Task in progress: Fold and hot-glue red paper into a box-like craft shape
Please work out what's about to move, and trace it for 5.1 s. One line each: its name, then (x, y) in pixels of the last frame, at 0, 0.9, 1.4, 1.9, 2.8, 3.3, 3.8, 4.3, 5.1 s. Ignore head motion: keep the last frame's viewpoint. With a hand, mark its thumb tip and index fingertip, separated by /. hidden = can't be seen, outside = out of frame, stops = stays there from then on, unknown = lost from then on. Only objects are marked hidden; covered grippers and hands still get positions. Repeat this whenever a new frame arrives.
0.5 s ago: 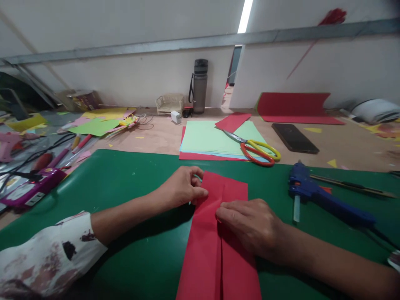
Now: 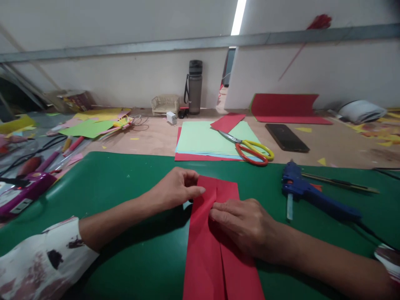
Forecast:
folded red paper sheet: (217, 247) (218, 241) (219, 245) (221, 247) (206, 241) (204, 239) (203, 239) (203, 241) (203, 243)
left hand: (208, 192)/(204, 191) (212, 202)/(213, 196) (213, 203)/(210, 200) (210, 203)/(208, 197) (206, 200)/(209, 193) (205, 200)/(207, 192) (206, 199)/(208, 193) (204, 199)/(204, 194) (203, 196)/(204, 192)
right hand: (221, 219)/(211, 221) (224, 204)/(225, 211) (224, 202)/(221, 207) (220, 200)/(214, 208) (216, 232)/(208, 219) (215, 239)/(210, 206) (213, 242)/(202, 206) (212, 241)/(199, 203) (212, 235)/(200, 200)

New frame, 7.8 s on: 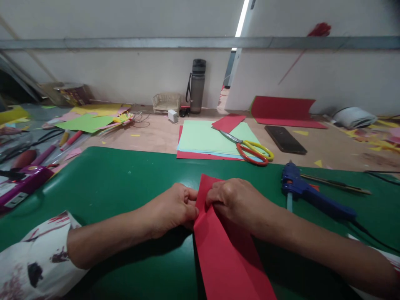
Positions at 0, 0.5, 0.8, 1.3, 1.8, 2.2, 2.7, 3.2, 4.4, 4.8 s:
folded red paper sheet: (226, 245) (230, 246) (231, 245) (212, 243) (209, 239) (214, 233) (213, 230) (216, 226) (225, 225) (228, 226)
left hand: (206, 221)/(215, 217) (211, 224)/(218, 222) (217, 221)/(226, 216) (223, 214)/(220, 202) (206, 202)/(214, 202) (213, 197)/(218, 187) (220, 195)/(221, 185) (222, 189)/(222, 175) (212, 189)/(217, 180) (214, 189)/(215, 184)
right hand: (219, 202)/(214, 213) (216, 198)/(214, 207) (215, 193)/(203, 175) (216, 195)/(195, 156) (223, 190)/(200, 154) (229, 188)/(213, 144) (231, 182)/(212, 148) (224, 172)/(213, 142) (228, 190)/(224, 194) (228, 187)/(225, 193)

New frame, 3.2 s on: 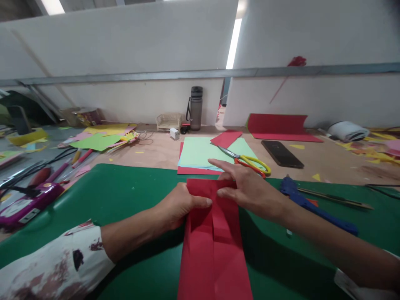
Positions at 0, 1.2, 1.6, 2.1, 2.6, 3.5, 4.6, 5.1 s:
folded red paper sheet: (212, 242) (222, 241) (225, 242) (226, 239) (225, 242) stops
left hand: (217, 204)/(218, 191) (208, 205)/(213, 196) (210, 204)/(211, 199) (211, 204)/(215, 196) (214, 200)/(213, 190) (218, 200)/(216, 189) (217, 202)/(218, 191) (219, 202)/(219, 191)
right hand: (220, 187)/(208, 159) (224, 206)/(221, 210) (225, 202)/(222, 209) (224, 198)/(223, 206) (224, 195)/(226, 204) (224, 198)/(222, 203) (225, 199)/(224, 208) (224, 197)/(225, 205)

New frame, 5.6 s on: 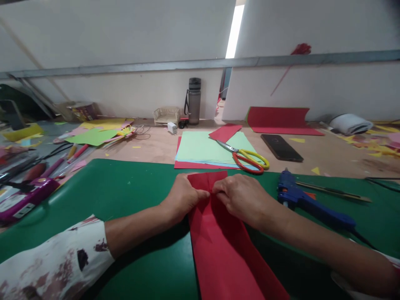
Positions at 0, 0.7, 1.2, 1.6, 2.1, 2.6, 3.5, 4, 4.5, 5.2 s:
folded red paper sheet: (221, 239) (218, 239) (207, 232) (206, 236) (195, 223) (207, 238) (214, 249) (216, 247) (218, 241) (221, 239)
left hand: (217, 196)/(215, 186) (216, 193)/(216, 184) (210, 188)/(209, 179) (212, 194)/(212, 185) (201, 178)/(203, 169) (210, 189)/(215, 180) (216, 198)/(216, 191) (216, 198)/(218, 188) (216, 194)/(215, 184) (216, 200)/(221, 183)
right hand: (222, 192)/(221, 202) (219, 192)/(223, 200) (219, 195)/(214, 206) (221, 204)/(208, 192) (223, 202)/(216, 174) (216, 200)/(217, 170) (218, 206)/(216, 183) (220, 209)/(214, 181) (225, 213)/(216, 197) (224, 203)/(217, 194)

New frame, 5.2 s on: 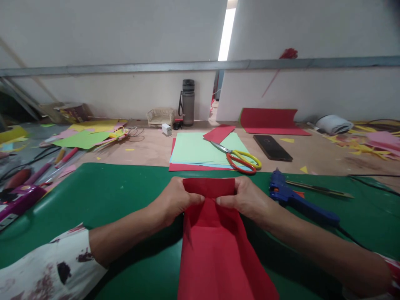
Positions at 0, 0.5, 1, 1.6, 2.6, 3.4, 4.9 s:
folded red paper sheet: (215, 242) (217, 244) (216, 249) (212, 254) (207, 257) stops
left hand: (210, 202)/(214, 185) (198, 209)/(209, 197) (203, 209)/(202, 201) (208, 215)/(209, 214) (194, 209)/(191, 222) (184, 215)/(180, 228) (196, 210)/(196, 211)
right hand: (217, 205)/(210, 196) (223, 204)/(223, 197) (219, 218)/(223, 208) (210, 215)/(217, 212) (219, 213)/(215, 215) (214, 211)/(212, 217) (214, 206)/(210, 212)

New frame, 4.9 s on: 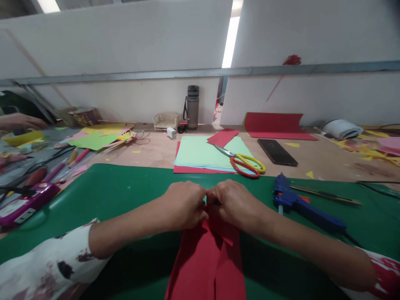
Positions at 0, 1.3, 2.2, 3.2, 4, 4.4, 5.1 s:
folded red paper sheet: (208, 254) (203, 227) (209, 233) (210, 242) (212, 247) (212, 248) (211, 239)
left hand: (199, 210)/(199, 212) (189, 191)/(196, 191) (188, 200)/(199, 204) (197, 198)/(195, 203) (196, 203)/(201, 211) (204, 204)/(202, 214) (205, 198)/(201, 207)
right hand: (217, 207)/(213, 213) (222, 201)/(210, 172) (224, 194)/(216, 197) (227, 201)/(227, 210) (234, 207)/(231, 213) (234, 209)/(231, 214) (234, 207)/(227, 203)

